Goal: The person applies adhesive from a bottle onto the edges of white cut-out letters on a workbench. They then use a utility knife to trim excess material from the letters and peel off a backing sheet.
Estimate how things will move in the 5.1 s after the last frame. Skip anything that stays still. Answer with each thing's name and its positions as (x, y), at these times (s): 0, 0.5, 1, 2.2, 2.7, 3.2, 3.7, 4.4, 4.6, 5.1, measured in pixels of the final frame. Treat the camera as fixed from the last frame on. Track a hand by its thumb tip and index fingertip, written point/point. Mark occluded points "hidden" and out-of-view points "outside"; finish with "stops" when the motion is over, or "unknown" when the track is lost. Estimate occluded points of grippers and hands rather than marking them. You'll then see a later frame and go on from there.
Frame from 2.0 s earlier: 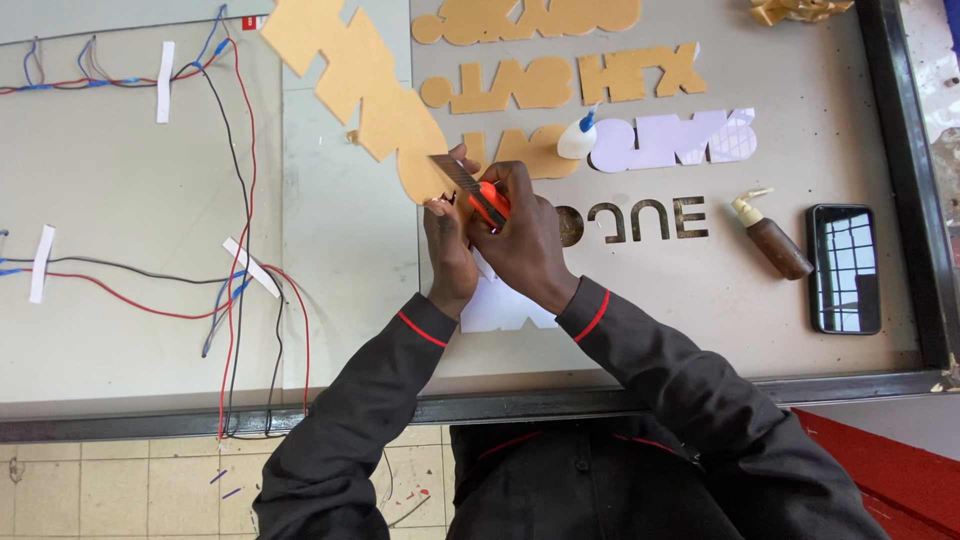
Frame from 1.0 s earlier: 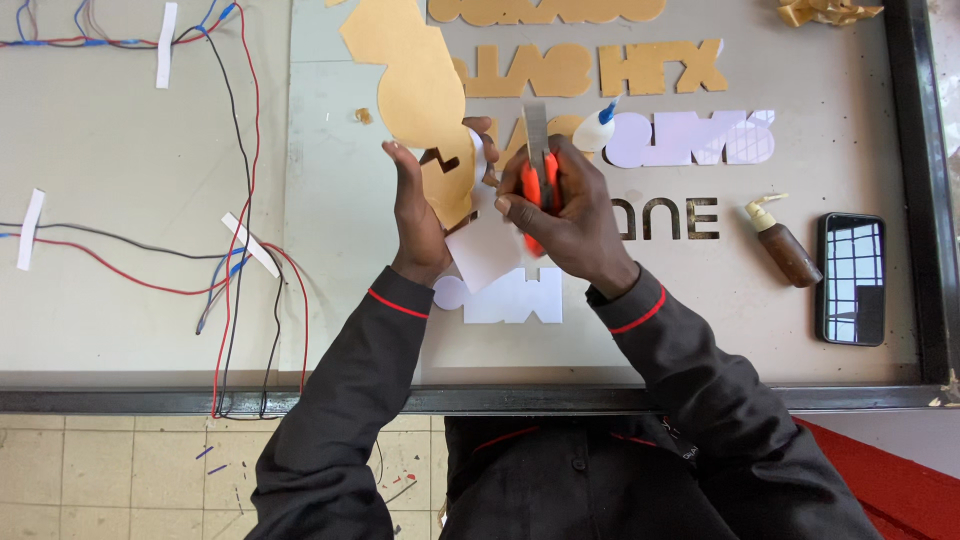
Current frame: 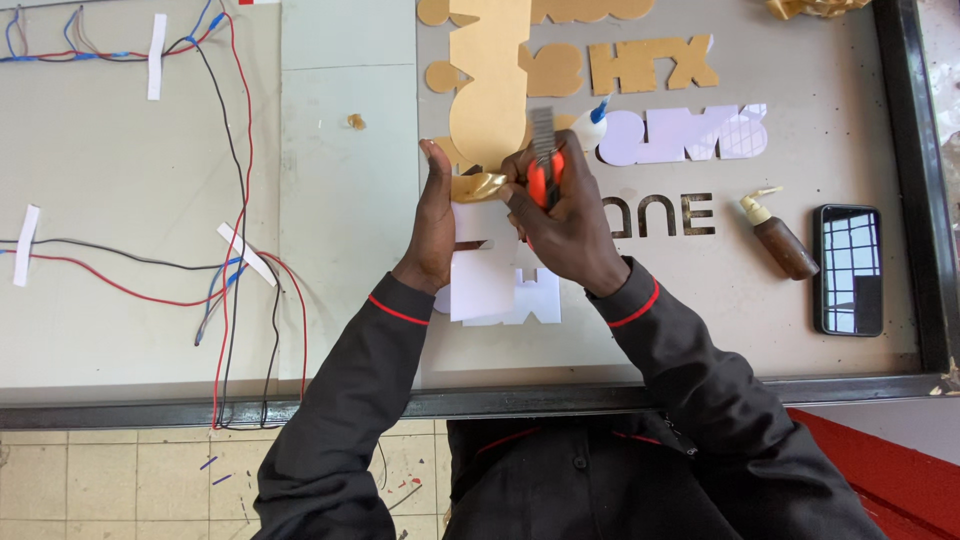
long white cut-out letter strip: (489, 105) (500, 111) (511, 121) (442, 129) (445, 190) (456, 210) (462, 216) (475, 229) (476, 229) (455, 197)
orange utility knife: (543, 172) (649, 122) (763, 97) (812, 153) stops
small tan backing paper piece: (480, 187) (584, 103) (725, 44) (839, 66) stops
left hand: (419, 154)/(469, 131) (444, 139)/(528, 155) (465, 143)/(528, 199) (466, 154)/(497, 123) (483, 189)/(502, 146) (472, 199)/(514, 161) (490, 196)/(519, 150) (508, 218)/(520, 145) (515, 218)/(521, 153) (485, 201)/(502, 213)
right hand: (508, 187)/(525, 165) (604, 118)/(643, 98) (748, 55)/(795, 47) (754, 116)/(747, 104) (525, 170)/(522, 164) (518, 181)/(508, 177) (518, 184)/(519, 180) (522, 182)/(516, 183) (527, 190)/(522, 190) (528, 220)/(520, 222)

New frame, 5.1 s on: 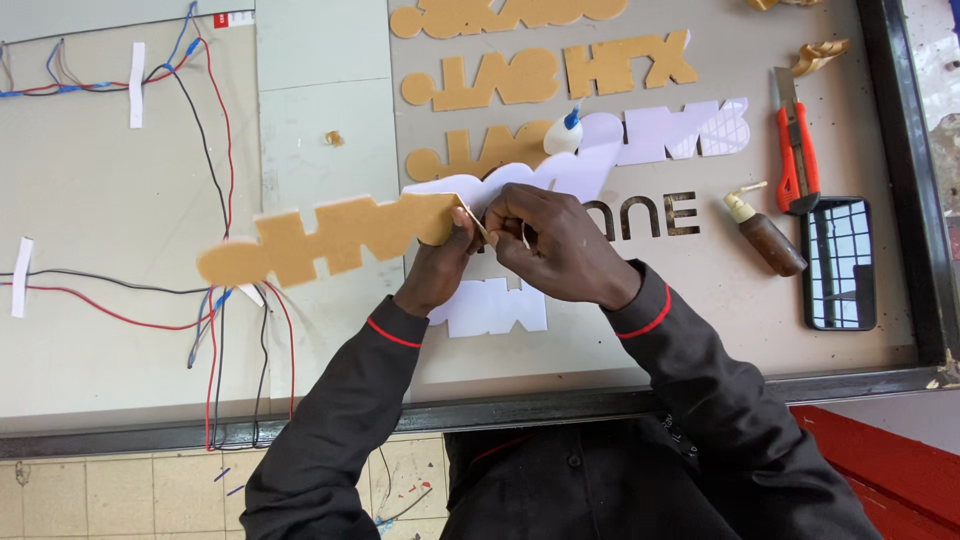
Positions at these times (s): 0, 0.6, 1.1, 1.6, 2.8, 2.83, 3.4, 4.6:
long white cut-out letter strip: (429, 214) (473, 136) (458, 173) (516, 190) (518, 202) (517, 202) (498, 184) (560, 178)
large plain tan backing paper piece: (450, 214) (469, 156) (437, 172) (473, 197) (452, 213) (452, 213) (466, 235) (291, 198)
left hand: (462, 215)/(481, 226) (440, 180)/(417, 190) (483, 206)/(472, 222) (462, 199)/(461, 219) (458, 187)/(444, 208) (455, 186)/(445, 208) (460, 200)/(455, 236) (235, 194)/(253, 195)
right hand: (501, 234)/(493, 237) (527, 175)/(528, 169) (491, 211)/(489, 190) (557, 193)/(562, 191) (535, 210)/(547, 212) (536, 212)/(549, 212) (505, 192)/(511, 191) (532, 164)/(541, 164)

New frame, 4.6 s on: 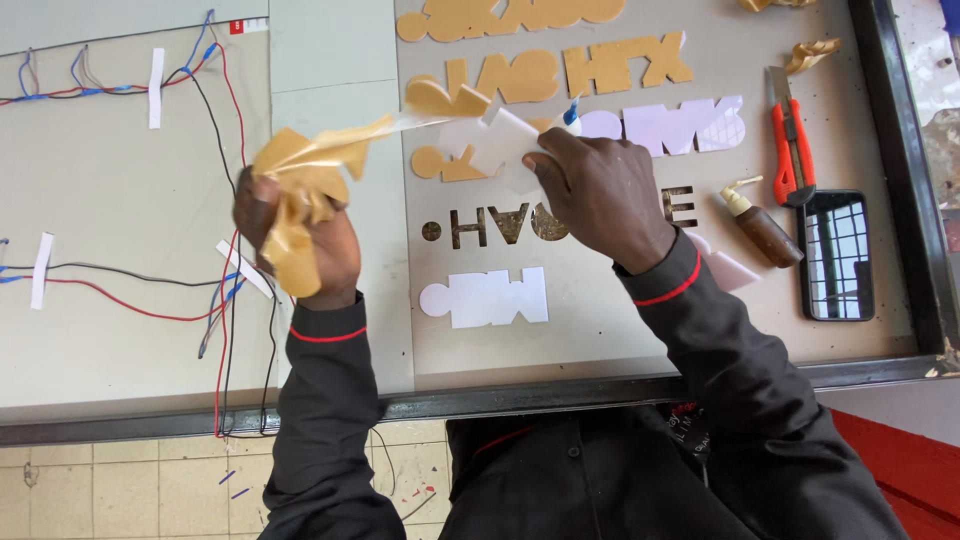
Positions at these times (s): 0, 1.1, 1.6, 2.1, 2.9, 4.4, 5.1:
long white cut-out letter strip: (562, 170) (587, 234) (587, 239) (578, 232) (569, 207) (360, 142) (415, 288)
large plain tan backing paper piece: (305, 187) (461, 201) (455, 192) (280, 159) (252, 59) stops
left hand: (253, 181)/(269, 184) (473, 192)/(466, 167) (454, 176)/(447, 184) (251, 143)/(254, 143) (322, 134)/(328, 127) (453, 184)/(455, 135) (517, 222)/(518, 200)
right hand: (535, 156)/(544, 157) (546, 207)/(548, 207) (538, 214)/(538, 220) (543, 209)/(536, 203) (546, 183)/(546, 175) (540, 194)/(531, 195) (558, 149)/(557, 141)

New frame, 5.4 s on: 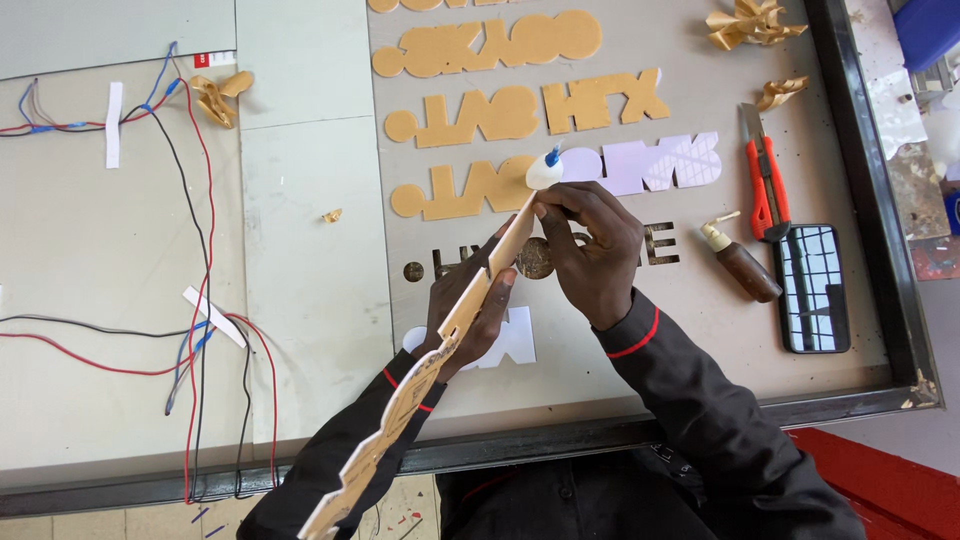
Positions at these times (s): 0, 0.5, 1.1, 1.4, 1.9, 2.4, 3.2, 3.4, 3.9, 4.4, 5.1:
long white cut-out letter strip: (432, 368) (475, 354) (445, 365) (450, 366) (338, 325) (325, 293) (294, 285) (295, 243) (277, 219) (445, 183) (439, 185)
printed tan backing paper piece: hidden hidden hidden hidden (505, 230) (480, 260) (468, 255) (467, 276) (428, 254) (494, 266) (501, 285)
left hand: (507, 271)/(504, 227) (513, 277)/(514, 236) (505, 274)/(507, 229) (508, 275)/(512, 234) (482, 263)/(471, 225) (472, 260)/(475, 239) (424, 242)/(425, 164) (433, 242)/(436, 178) (365, 217)/(404, 169) (437, 229)/(503, 212) (423, 226)/(492, 212)
right hand: (543, 201)/(540, 194) (541, 204)/(538, 198) (541, 200)/(540, 196) (543, 201)/(542, 200) (538, 237)/(530, 235) (502, 289)/(500, 297) (494, 256)/(485, 248) (480, 282)/(476, 289) (479, 294)/(477, 273) (507, 263)/(489, 265) (481, 277)/(479, 274)

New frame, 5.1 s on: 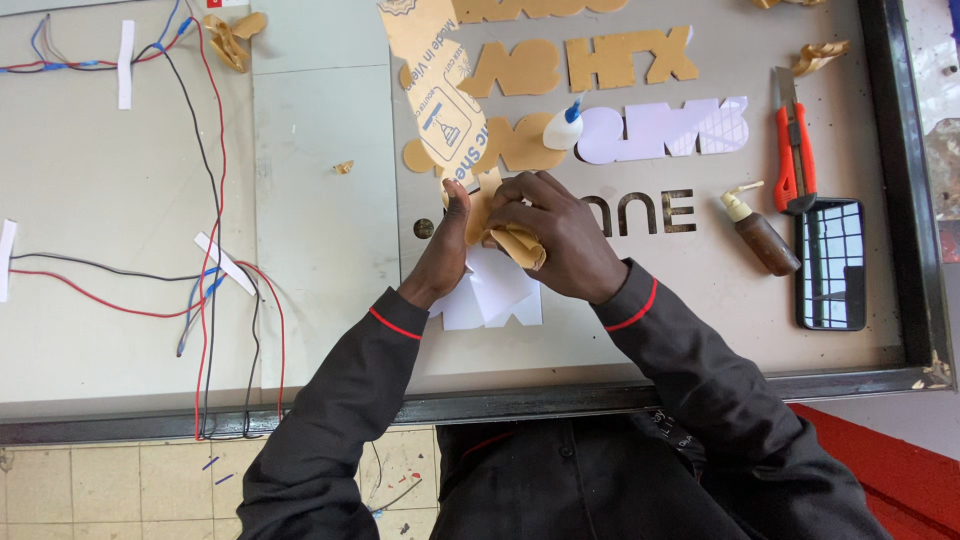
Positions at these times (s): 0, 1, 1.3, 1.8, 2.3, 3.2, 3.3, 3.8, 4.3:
long white cut-out letter strip: (454, 135) (460, 137) (471, 141) (467, 140) (503, 143) (521, 151) (530, 152) (524, 149) (516, 155)
printed tan backing paper piece: (513, 240) (521, 227) (529, 223) (483, 202) (528, 179) (578, 160) (618, 134) (533, 204) (494, 248)
left hand: (437, 176)/(507, 168) (456, 185)/(521, 183) (468, 185)/(527, 182) (458, 171)/(523, 196) (468, 181)/(556, 221) (476, 189)/(557, 212) (478, 192)/(548, 239) (443, 181)/(556, 213) (455, 182)/(546, 201)
right hand: (493, 231)/(491, 227) (490, 227)/(493, 204) (557, 171)/(548, 165) (492, 240)/(500, 216) (552, 193)/(540, 175) (550, 170)/(551, 165) (584, 146)/(589, 149) (554, 197)/(538, 190) (487, 262)/(492, 222)

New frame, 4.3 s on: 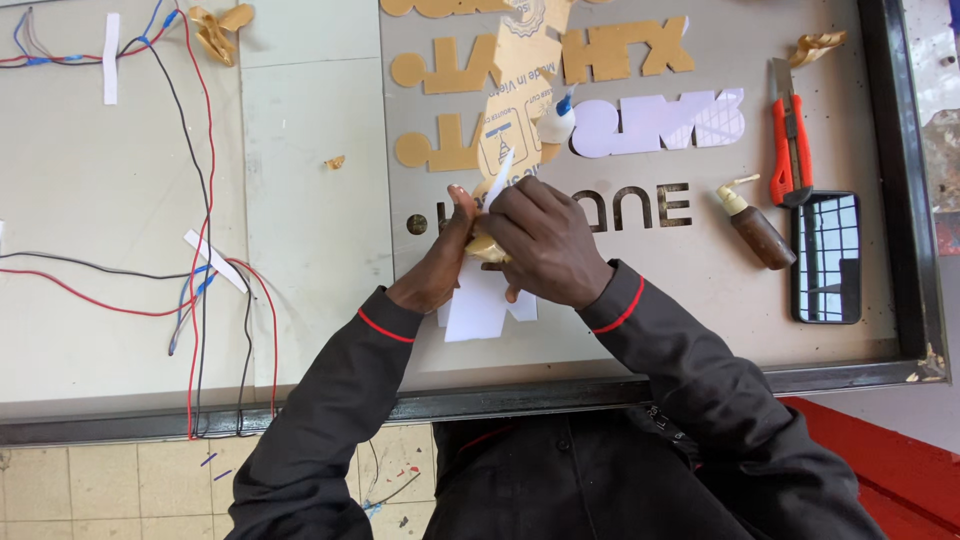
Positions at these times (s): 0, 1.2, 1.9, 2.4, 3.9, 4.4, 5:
long white cut-out letter strip: (507, 150) (471, 135) (504, 129) (497, 139) (509, 164) (525, 191) (509, 191)
printed tan backing paper piece: (486, 245) (603, 147) (529, 206) (517, 194) (573, 150) (683, 108) (519, 217)
left hand: (444, 177)/(538, 196) (506, 199)/(524, 165) (482, 218)/(508, 201) (471, 212)/(518, 208) (511, 221)/(522, 200) (513, 244)/(526, 233) (511, 230)/(527, 216)
right hand: (479, 258)/(484, 217) (569, 149)/(567, 133) (502, 213)/(497, 200) (511, 213)/(497, 205) (556, 160)/(550, 152) (659, 109)/(652, 87) (499, 218)/(497, 205)

